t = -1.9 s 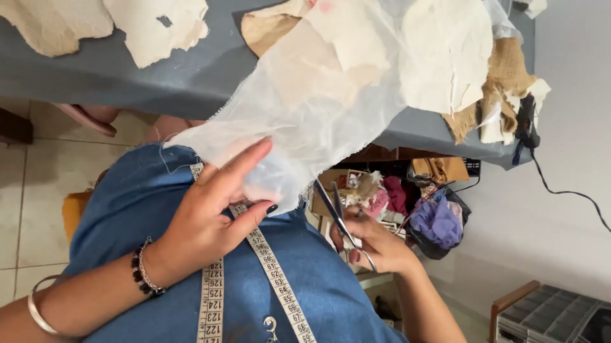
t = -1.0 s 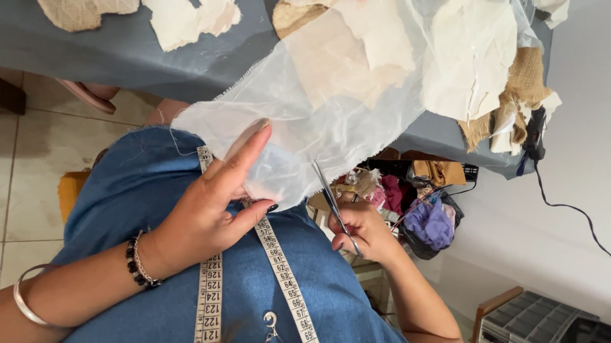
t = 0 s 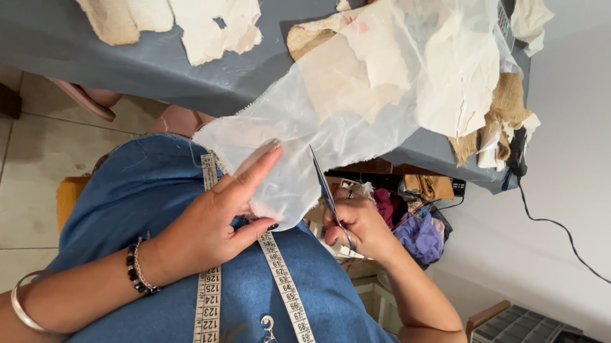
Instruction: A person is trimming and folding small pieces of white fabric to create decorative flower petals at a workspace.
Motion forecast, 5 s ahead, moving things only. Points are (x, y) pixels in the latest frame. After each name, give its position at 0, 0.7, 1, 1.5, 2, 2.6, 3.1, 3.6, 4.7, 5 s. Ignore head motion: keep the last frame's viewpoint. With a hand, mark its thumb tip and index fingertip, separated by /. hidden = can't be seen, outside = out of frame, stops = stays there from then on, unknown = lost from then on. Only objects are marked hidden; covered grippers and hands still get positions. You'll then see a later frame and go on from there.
metal scissors: (328, 194) (320, 177) (313, 160) (373, 164) (379, 174) outside outside (461, 40) (445, 63) (439, 71)
large sheer white fabric: (344, 105) (358, 93) (364, 75) (387, 63) (441, 60) (556, 17) outside (544, 77) stops
small sheer white fabric piece: hidden hidden (255, 176) (241, 169) (149, 128) (184, 121) (224, 132) (260, 179) (209, 162) (288, 143)
sheer white flower cutout: hidden hidden outside outside outside outside outside outside outside (329, 231)
left hand: (273, 225)/(279, 150) (264, 241)/(279, 163) (254, 244)/(271, 163) (242, 236)/(267, 183) (203, 198)/(184, 158) (226, 205)/(216, 157) (252, 207)/(261, 145) (239, 212)/(263, 176) (205, 197)/(218, 158) (265, 176)/(290, 126)
right hand: (329, 239)/(331, 232) (329, 226)/(333, 218) (317, 210)/(324, 210) (349, 217)/(372, 205) (386, 144)/(389, 139) (568, 58)/(541, 59) outside (452, 67)/(469, 77) outside (376, 204)/(367, 199)

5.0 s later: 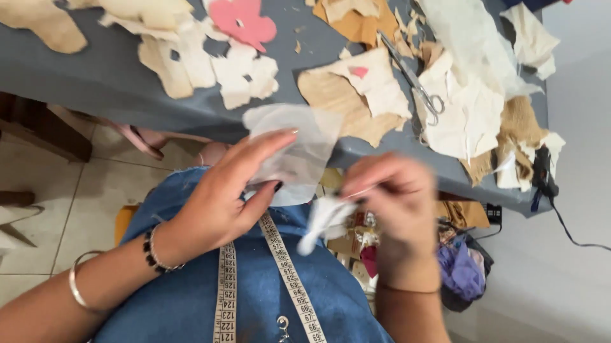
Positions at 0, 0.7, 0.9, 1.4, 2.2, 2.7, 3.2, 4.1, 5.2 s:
small sheer white fabric piece: (291, 152) (324, 156) (317, 154) (296, 158) (285, 152) stops
sheer white flower cutout: (325, 221) (308, 194) (311, 187) (302, 192) (293, 189) (295, 186) (291, 188) (297, 191) (299, 194)
left hand: (273, 180)/(292, 138) (282, 206)/(315, 142) (301, 201)/(319, 189) (288, 194)/(311, 176) (288, 186)/(305, 183) (289, 191)/(307, 177) (289, 200)/(306, 170) (293, 210)/(306, 184) (290, 211)/(302, 204)
right hand: (359, 193)/(352, 190) (331, 186)/(340, 183) (331, 183)/(343, 183) (324, 192)/(347, 157) (304, 203)/(320, 176) (306, 202)/(321, 174) (308, 200)/(327, 180) (317, 191)/(331, 178) (326, 189)/(324, 188)

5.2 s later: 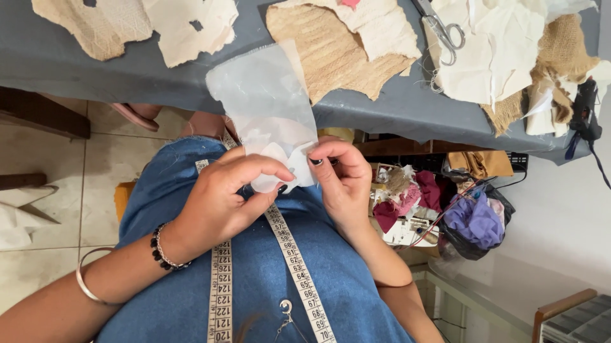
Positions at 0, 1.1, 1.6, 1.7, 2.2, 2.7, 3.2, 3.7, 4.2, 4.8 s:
metal scissors: (434, 21) (434, 21) (448, 2) outside (334, 186) (295, 183) (327, 166) (402, 126) (403, 100) (487, 94)
small sheer white fabric piece: (267, 114) (269, 114) (259, 109) (253, 110) (253, 124) (222, 142) (225, 142) (338, 111) (351, 97) (352, 105)
sheer white flower cutout: (286, 164) (295, 168) (260, 165) (253, 164) (247, 176) (210, 192) (219, 176) (329, 128) (347, 114) (352, 112)
left hand: (276, 186)/(288, 177) (276, 184)/(299, 161) (245, 176)/(269, 154) (238, 177)/(265, 154) (230, 189)/(263, 174) (190, 202)/(235, 190) (192, 182)/(250, 171) (293, 117)/(364, 134) (313, 106)/(373, 123) (332, 128)/(376, 82)
right hand: (317, 157)/(315, 156) (469, 81)/(461, 68) (471, 38)/(473, 24) (520, 37)/(533, 12) (351, 226)/(360, 205) (313, 221)/(325, 195) (344, 208)/(357, 185) (429, 189)/(412, 170) (424, 159)/(413, 146) (432, 140)/(399, 88)

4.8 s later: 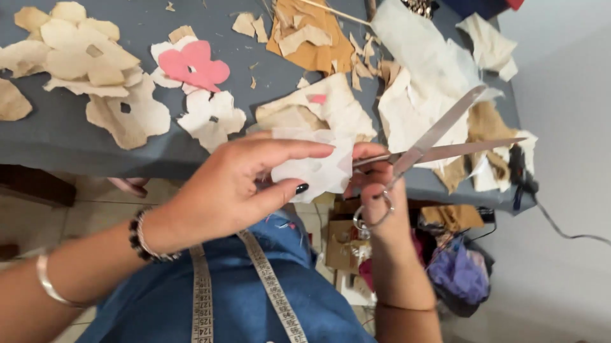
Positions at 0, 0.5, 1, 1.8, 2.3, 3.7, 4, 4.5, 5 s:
metal scissors: (411, 157) (379, 187) (373, 190) (358, 201) (363, 198) (296, 223) (305, 221) stops
small sheer white fabric piece: (313, 167) (301, 183) (305, 196) (300, 191) (288, 205) (290, 159) (295, 167) (294, 170) (292, 172)
sheer white flower cutout: (313, 171) (301, 187) (304, 199) (299, 195) (288, 206) (287, 166) (295, 173) (294, 176) (290, 179)
left hand: (299, 184)/(329, 151) (289, 202)/(304, 181) (281, 215)/(303, 197) (281, 205)/(297, 199) (279, 214)/(302, 208) (290, 175)/(297, 151) (292, 185)/(303, 164) (289, 185)/(300, 164) (286, 188)/(297, 166)
right hand: (375, 191)/(353, 154) (317, 200)/(321, 183) (311, 214)/(317, 201) (300, 235)/(306, 201) (309, 216)/(313, 205) (292, 268)/(279, 246) (299, 261)/(292, 247) (299, 261)/(293, 251) (298, 261)/(297, 252)

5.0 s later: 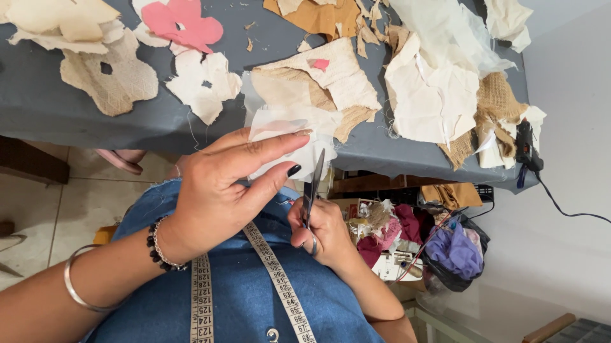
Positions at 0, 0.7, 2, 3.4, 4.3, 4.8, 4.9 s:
metal scissors: (310, 198) (308, 195) (338, 176) (326, 189) (315, 195) (310, 201) (311, 204)
small sheer white fabric piece: (296, 145) (291, 144) (323, 149) (294, 132) (293, 154) (289, 161) (289, 165)
sheer white flower cutout: (294, 152) (289, 151) (323, 152) (293, 137) (290, 158) (284, 166) (283, 169)
left hand: (290, 163)/(302, 138) (286, 167)/(296, 138) (316, 218)/(314, 151) (286, 143)/(303, 124) (287, 163)/(319, 144) (276, 170)/(318, 157) (278, 174)/(316, 163)
right hand: (302, 240)/(300, 230) (300, 242)/(299, 232) (341, 231)/(310, 224) (332, 244)/(307, 229) (309, 247)/(307, 233) (304, 249)/(307, 235) (304, 251)/(310, 236)

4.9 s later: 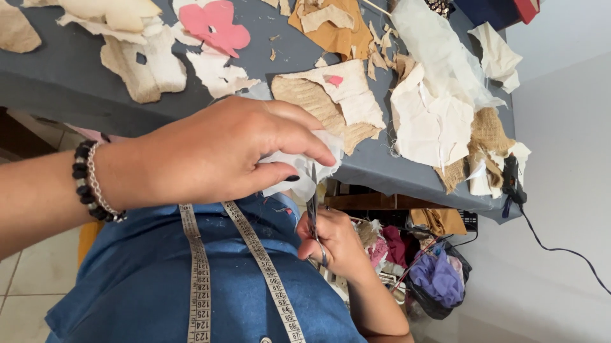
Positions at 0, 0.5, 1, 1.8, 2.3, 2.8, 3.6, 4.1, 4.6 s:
metal scissors: (313, 208) (312, 212) (317, 204) (328, 188) (344, 183) (355, 184) (354, 189) (353, 195) (350, 196)
small sheer white fabric piece: (304, 164) (300, 166) (313, 164) (319, 167) (336, 161) (346, 157) (334, 156) (324, 165) (320, 165)
sheer white flower cutout: (298, 167) (296, 169) (310, 167) (320, 172) (335, 166) (341, 163) (326, 163) (313, 170) (308, 169)
left hand: (293, 171)/(329, 164) (289, 173)/(328, 165) (304, 178)/(314, 164) (310, 181)/(321, 163) (320, 166)/(343, 147) (333, 154)/(365, 153) (319, 145)/(345, 161) (319, 139)/(331, 163) (312, 141)/(328, 164)
right hand: (304, 252)/(308, 240) (307, 256)/(310, 241) (321, 252)/(306, 245) (321, 234)/(306, 237) (336, 231)/(321, 229) (342, 228)/(338, 224) (350, 240)/(347, 226) (349, 238)/(355, 226) (344, 240)/(356, 230)

